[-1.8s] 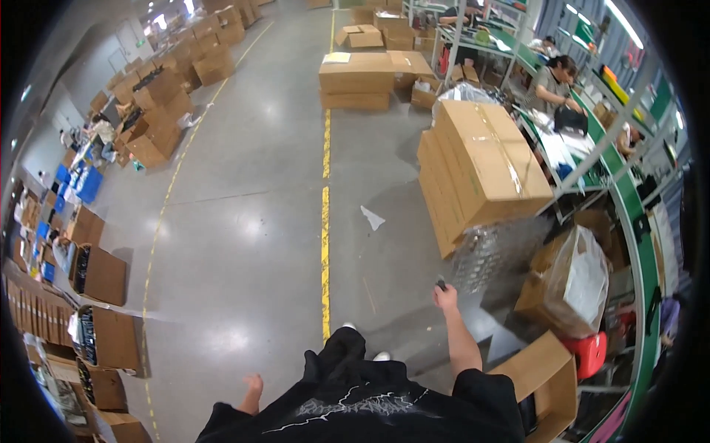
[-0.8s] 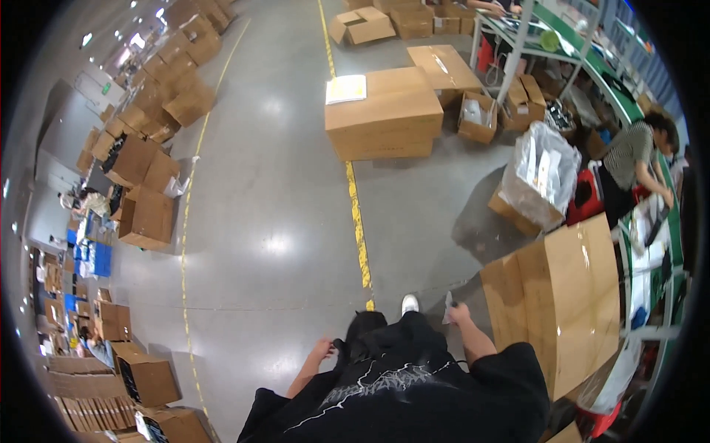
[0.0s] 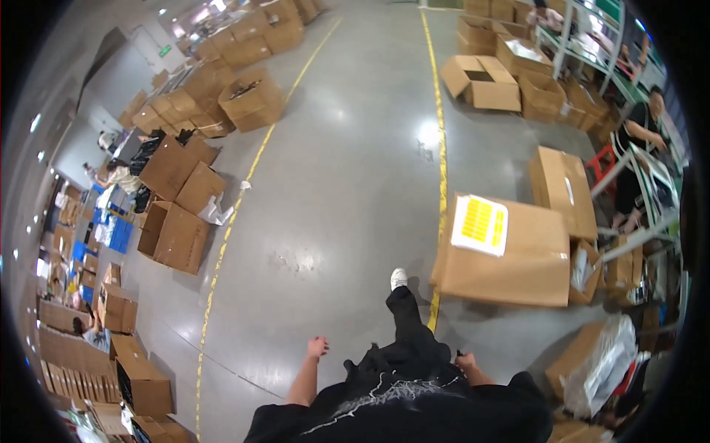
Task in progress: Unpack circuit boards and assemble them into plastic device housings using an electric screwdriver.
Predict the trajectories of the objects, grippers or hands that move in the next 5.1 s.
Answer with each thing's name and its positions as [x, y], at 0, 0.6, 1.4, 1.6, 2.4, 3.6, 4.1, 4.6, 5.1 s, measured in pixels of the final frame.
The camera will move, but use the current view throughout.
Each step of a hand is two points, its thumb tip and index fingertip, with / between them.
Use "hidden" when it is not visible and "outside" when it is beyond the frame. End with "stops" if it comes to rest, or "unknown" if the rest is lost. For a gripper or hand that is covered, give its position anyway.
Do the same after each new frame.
small black box cutter: [459, 354] [474, 151] [533, 190] [548, 171] hidden hidden [581, 249] [559, 236] [571, 254]
left hand: [324, 338]/[326, 338] [357, 168]/[359, 174] [487, 122]/[486, 125] [509, 139]/[512, 142] [516, 137]/[517, 138] [562, 193]/[567, 194] [561, 192]/[562, 192] [545, 175]/[546, 175] [552, 192]/[548, 193]
right hand: [455, 360]/[456, 364] [470, 154]/[476, 154] [532, 188]/[535, 195] [547, 170]/[549, 175] [556, 165]/[557, 163] [568, 236]/[567, 232] [581, 246]/[582, 253] [561, 234]/[560, 240] [570, 250]/[570, 256]

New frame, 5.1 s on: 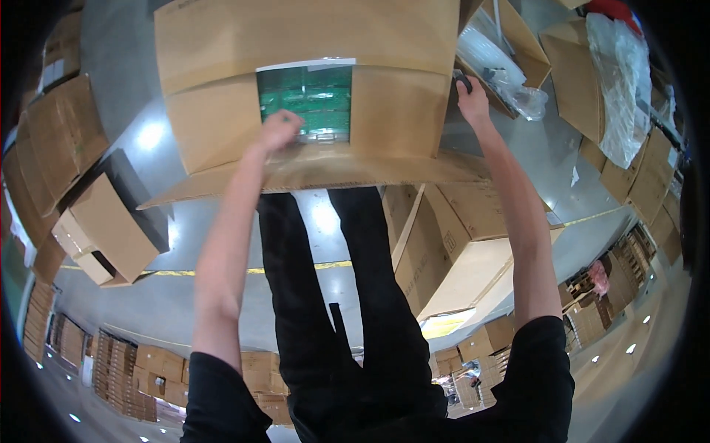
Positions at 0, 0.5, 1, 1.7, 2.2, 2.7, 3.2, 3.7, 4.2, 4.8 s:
small black box cutter: [463, 81] [463, 73] [455, 99] [211, 33] [163, 96] [154, 105] [153, 85] [138, 68] [141, 31] [287, 104]
cardboard box of green circuit boards: [311, 100] [309, 96] [311, 96] [280, 96] [258, 87] [256, 89] [261, 88] [266, 91] [279, 87] [243, 99]
left hand: [301, 121]/[300, 124] [238, 68]/[244, 71] [250, 71]/[255, 73] [264, 56]/[259, 61] [276, 51]/[267, 58] [275, 50]/[264, 54] [273, 49]/[272, 49] [280, 51]/[275, 51] [286, 48]/[293, 35] [230, 191]/[229, 176]
right hand: [458, 82]/[463, 78] [460, 72]/[466, 68] [454, 101]/[450, 99] [215, 30]/[206, 28] [159, 85]/[158, 93] [155, 98]/[155, 100] [151, 79]/[146, 86] [138, 61]/[137, 65] [145, 27]/[145, 27] [267, 109]/[288, 102]

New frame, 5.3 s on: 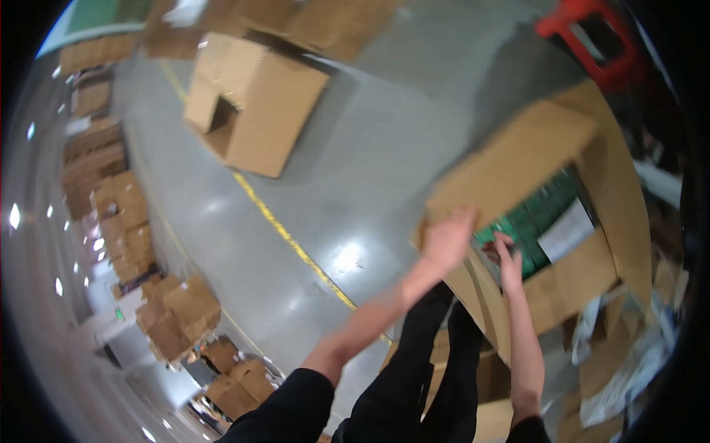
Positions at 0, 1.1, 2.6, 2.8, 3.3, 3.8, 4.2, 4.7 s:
small black box cutter: [510, 249] hidden [370, 400] [390, 407] [414, 407] [436, 374] [408, 337] [480, 409]
cardboard box of green circuit boards: [538, 221] [527, 200] [564, 275] stops
left hand: [462, 232]/[469, 211] [401, 192]/[391, 167] [499, 388]/[500, 378] [502, 388]/[504, 378] [498, 394]/[501, 385] [528, 338]/[529, 319] [504, 355]/[502, 339] [519, 331]/[512, 316]
right hand: [497, 240]/[495, 231] [529, 337]/[535, 333] [377, 403]/[373, 398] [398, 413]/[395, 404] [419, 415]/[411, 404] [439, 375]/[431, 374] [412, 340]/[407, 335] [483, 409]/[481, 413]

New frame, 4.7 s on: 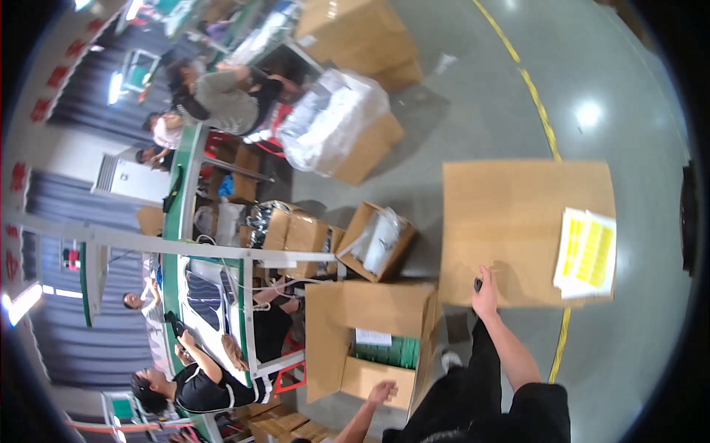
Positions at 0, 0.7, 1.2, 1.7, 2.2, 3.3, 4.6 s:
small black box cutter: [478, 285] [469, 237] [467, 223] [408, 320] [425, 281] [383, 356] hidden
cardboard box of green circuit boards: [372, 343] [380, 335] [369, 345] [388, 353] [370, 351] stops
white printed paper sheet: [373, 338] [373, 338] [373, 338] [373, 338] [373, 338] [323, 376] [587, 321]
clear plastic tray lid: [399, 328] [399, 328] [399, 328] [399, 328] [400, 345] [349, 352] hidden
left hand: [391, 383]/[396, 383] [396, 358]/[397, 357] [414, 306]/[406, 295] [425, 369]/[423, 367] [401, 396]/[391, 397] [346, 400]/[345, 397] [578, 304]/[564, 298]
right hand: [475, 282]/[483, 268] [465, 230]/[467, 216] [459, 223]/[462, 212] [402, 322]/[405, 310] [424, 286]/[422, 275] [381, 359]/[383, 349] unknown

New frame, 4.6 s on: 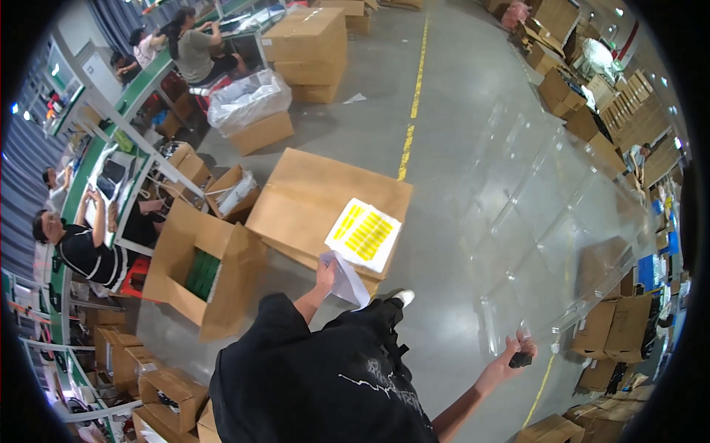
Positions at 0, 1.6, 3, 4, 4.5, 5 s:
small black box cutter: [520, 359] [467, 79] [393, 62] outside outside [307, 7]
white printed paper sheet: [345, 279] [352, 140] [263, 99] hidden hidden hidden
clear plastic tray lid: [549, 227] [440, 63] [368, 54] outside [327, 3] [328, 18]
left hand: [335, 258]/[329, 254] [343, 152]/[345, 148] [257, 109]/[246, 113] [292, 55]/[282, 60] [324, 34]/[310, 36] [337, 34]/[319, 33]
right hand: [517, 343]/[526, 338] [463, 78]/[466, 78] [390, 63]/[395, 63] outside outside [312, 6]/[311, 7]

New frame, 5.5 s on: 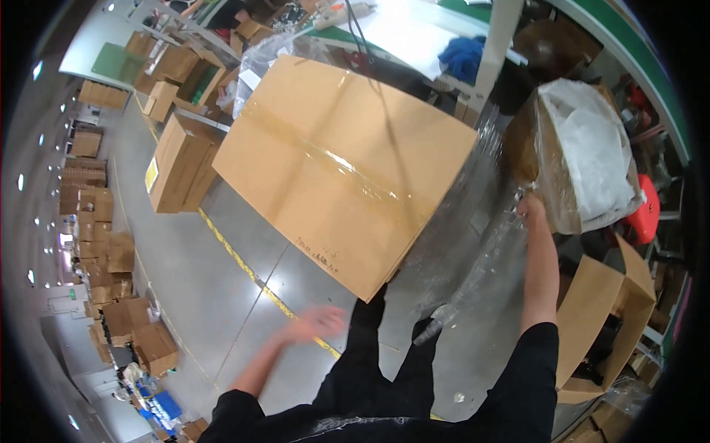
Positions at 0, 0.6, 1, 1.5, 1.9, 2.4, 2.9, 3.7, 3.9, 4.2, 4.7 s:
small black box cutter: [499, 240] [466, 263] [449, 273] [443, 283] [466, 322] [361, 289] [281, 230] [195, 161] [179, 182] [179, 188] [156, 180]
clear plastic tray lid: [477, 249] [465, 242] [464, 219] [464, 219] [464, 219] hidden hidden hidden hidden hidden hidden
left hand: [339, 332]/[344, 308] [439, 321]/[430, 291] [401, 333]/[388, 307] [417, 305]/[403, 295] [356, 326]/[349, 322] [242, 311]/[246, 311] [208, 284]/[214, 285] [139, 205]/[142, 203] [129, 216]/[132, 215] [131, 222]/[134, 222] [141, 221]/[142, 223]
right hand: [519, 213]/[520, 211] [534, 172]/[536, 179] [456, 270]/[464, 268] [436, 279]/[442, 275] [459, 324]/[463, 323] [353, 293]/[358, 292] [276, 231]/[283, 231] [194, 164]/[198, 163] [178, 184]/[183, 178] [178, 191]/[182, 183] [153, 184]/[157, 183]

